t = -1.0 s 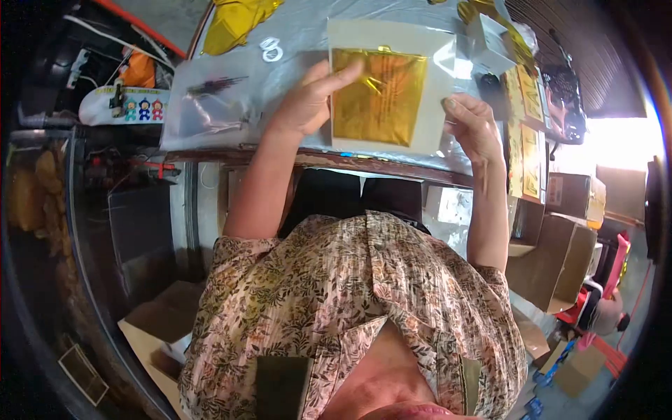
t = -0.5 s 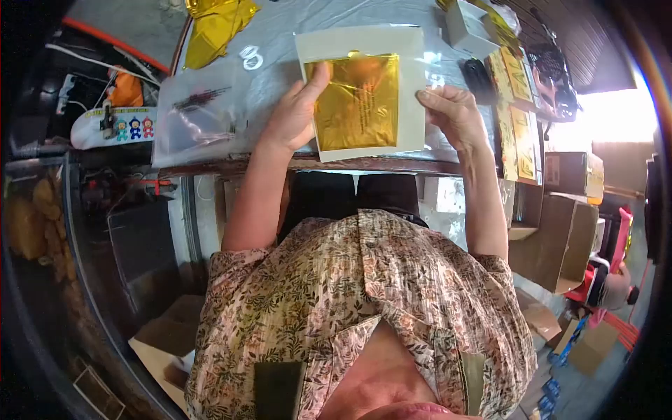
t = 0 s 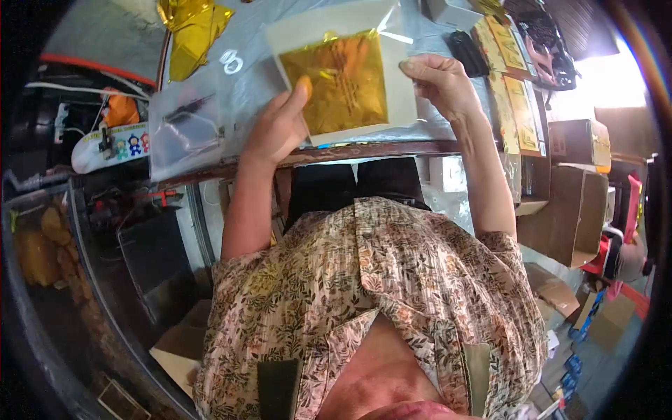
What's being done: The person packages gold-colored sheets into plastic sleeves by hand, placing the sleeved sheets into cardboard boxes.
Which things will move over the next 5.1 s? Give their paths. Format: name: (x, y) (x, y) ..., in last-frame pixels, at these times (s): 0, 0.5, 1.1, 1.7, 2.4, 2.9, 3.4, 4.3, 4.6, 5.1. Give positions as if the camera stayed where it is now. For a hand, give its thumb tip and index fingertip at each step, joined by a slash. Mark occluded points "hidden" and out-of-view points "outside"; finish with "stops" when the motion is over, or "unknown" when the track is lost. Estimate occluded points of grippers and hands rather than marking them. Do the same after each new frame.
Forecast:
clear plastic sleeve with gold sheet and backing card: (338, 78) (342, 91) (351, 91) (347, 91) (353, 97) (355, 93) (358, 88) (333, 91) (322, 87) (329, 92)
left hand: (297, 85)/(317, 85) (314, 11)/(333, 16) (264, 30)/(296, 31) (274, 43)/(297, 42) (296, 71)/(311, 53) (300, 85)/(308, 59) (310, 95)/(315, 80) (281, 65)/(292, 62) (275, 65)/(280, 60) (281, 67)/(291, 64)
right hand: (405, 65)/(402, 66) (386, 49)/(381, 49) (413, 35)/(402, 39) (403, 61)/(396, 61) (401, 64)/(395, 63) (402, 58)/(398, 61) (405, 59)/(401, 60) (388, 57)/(384, 63) (371, 85)/(372, 95) (371, 56)/(367, 63)

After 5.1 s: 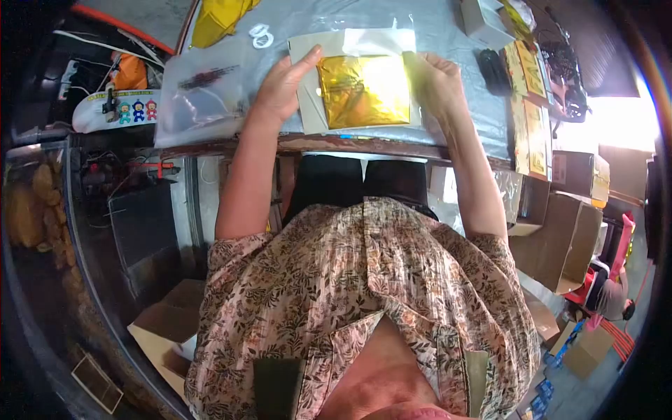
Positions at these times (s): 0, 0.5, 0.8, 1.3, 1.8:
clear plastic sleeve with gold sheet and backing card: (360, 84) (371, 85) (375, 89) (377, 90) (369, 90)
left hand: (318, 49)/(326, 49) (324, 30)/(337, 29) (333, 38)/(339, 38) (320, 54)/(345, 45) (314, 63)/(343, 49)
right hand: (407, 56)/(402, 63) (418, 47)/(411, 49) (415, 45)/(413, 43) (425, 64)/(415, 51) (361, 70)/(372, 40)

